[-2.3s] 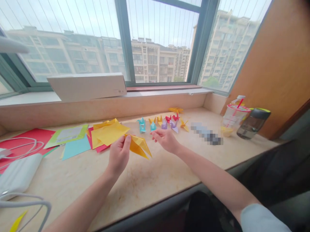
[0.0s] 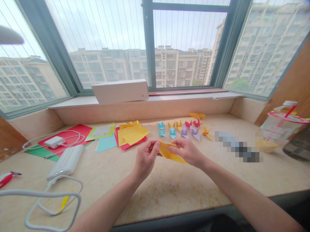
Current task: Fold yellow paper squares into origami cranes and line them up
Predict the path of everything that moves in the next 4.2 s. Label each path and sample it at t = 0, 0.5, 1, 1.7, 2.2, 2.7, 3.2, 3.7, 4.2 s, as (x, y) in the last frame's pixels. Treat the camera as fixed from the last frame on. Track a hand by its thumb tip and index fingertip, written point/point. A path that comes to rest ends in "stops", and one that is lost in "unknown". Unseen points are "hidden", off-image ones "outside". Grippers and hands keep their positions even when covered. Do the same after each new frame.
partly folded yellow origami paper: (169, 152) (170, 153) (169, 149) (171, 153) (171, 150) (168, 144) (170, 154) (166, 153) (166, 154)
left hand: (160, 143)/(162, 145) (161, 144)/(162, 145) (158, 143)/(159, 143) (164, 148)/(165, 152) (164, 146)/(164, 151) (166, 147)/(164, 148) (169, 150)/(169, 151) (169, 149)/(168, 158) (166, 147)/(167, 156)
right hand: (168, 148)/(168, 149) (169, 148)/(168, 148) (171, 144)/(168, 143) (173, 146)/(170, 149) (176, 137)/(173, 141) (172, 143)/(174, 125) (168, 147)/(165, 139) (167, 152)/(165, 152) (167, 150)/(167, 153)

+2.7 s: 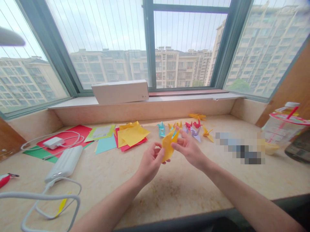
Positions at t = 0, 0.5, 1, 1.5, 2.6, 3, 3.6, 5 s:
partly folded yellow origami paper: (168, 146) (171, 156) (167, 155) (166, 156) (161, 154) (158, 149) (156, 142) (155, 144)
left hand: (167, 149)/(164, 150) (170, 152)/(170, 152) (170, 150)/(169, 159) (166, 149)/(167, 158) (157, 142)/(158, 151) (153, 139)/(154, 146) (157, 140)/(156, 141) (160, 142)/(162, 141)
right hand: (172, 145)/(175, 126) (168, 148)/(165, 141) (168, 154)/(165, 154) (167, 152)/(167, 155) (168, 152)/(168, 164) (169, 149)/(170, 162) (173, 141)/(167, 143) (172, 145)/(169, 142)

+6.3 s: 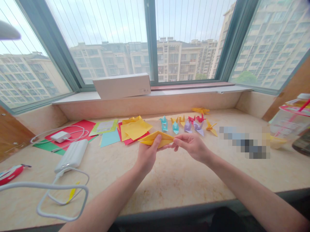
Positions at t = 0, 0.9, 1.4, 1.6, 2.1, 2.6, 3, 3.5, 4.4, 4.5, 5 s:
partly folded yellow origami paper: (157, 139) (163, 144) (166, 139) (169, 135) (163, 136) (165, 135) (166, 135) (163, 134) (167, 138) (169, 138) (168, 144)
left hand: (162, 136)/(165, 135) (170, 142)/(171, 143) (168, 139)/(168, 141) (169, 141)/(168, 144) (166, 138)/(166, 134) (171, 143)/(166, 133) (169, 141)/(160, 129) (167, 140)/(165, 136) (169, 142)/(173, 141) (166, 140)/(173, 142) (171, 144)/(173, 140)
right hand: (174, 141)/(172, 145) (172, 144)/(172, 155) (172, 141)/(172, 149) (177, 137)/(173, 137) (171, 147)/(165, 140) (171, 143)/(168, 140) (175, 138)/(171, 138) (170, 146)/(167, 142) (172, 141)/(172, 136) (172, 140)/(173, 133) (173, 141)/(172, 138)

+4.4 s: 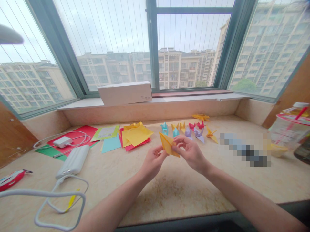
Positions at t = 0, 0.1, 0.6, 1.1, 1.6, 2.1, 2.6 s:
partly folded yellow origami paper: (168, 144) (170, 145) (169, 150) (168, 152) stops
right hand: (173, 147)/(173, 142) (173, 147)/(174, 140) (174, 148)/(173, 144) (174, 148)/(174, 148) (174, 149)/(173, 150) (175, 149)/(171, 147) (178, 152)/(168, 150)

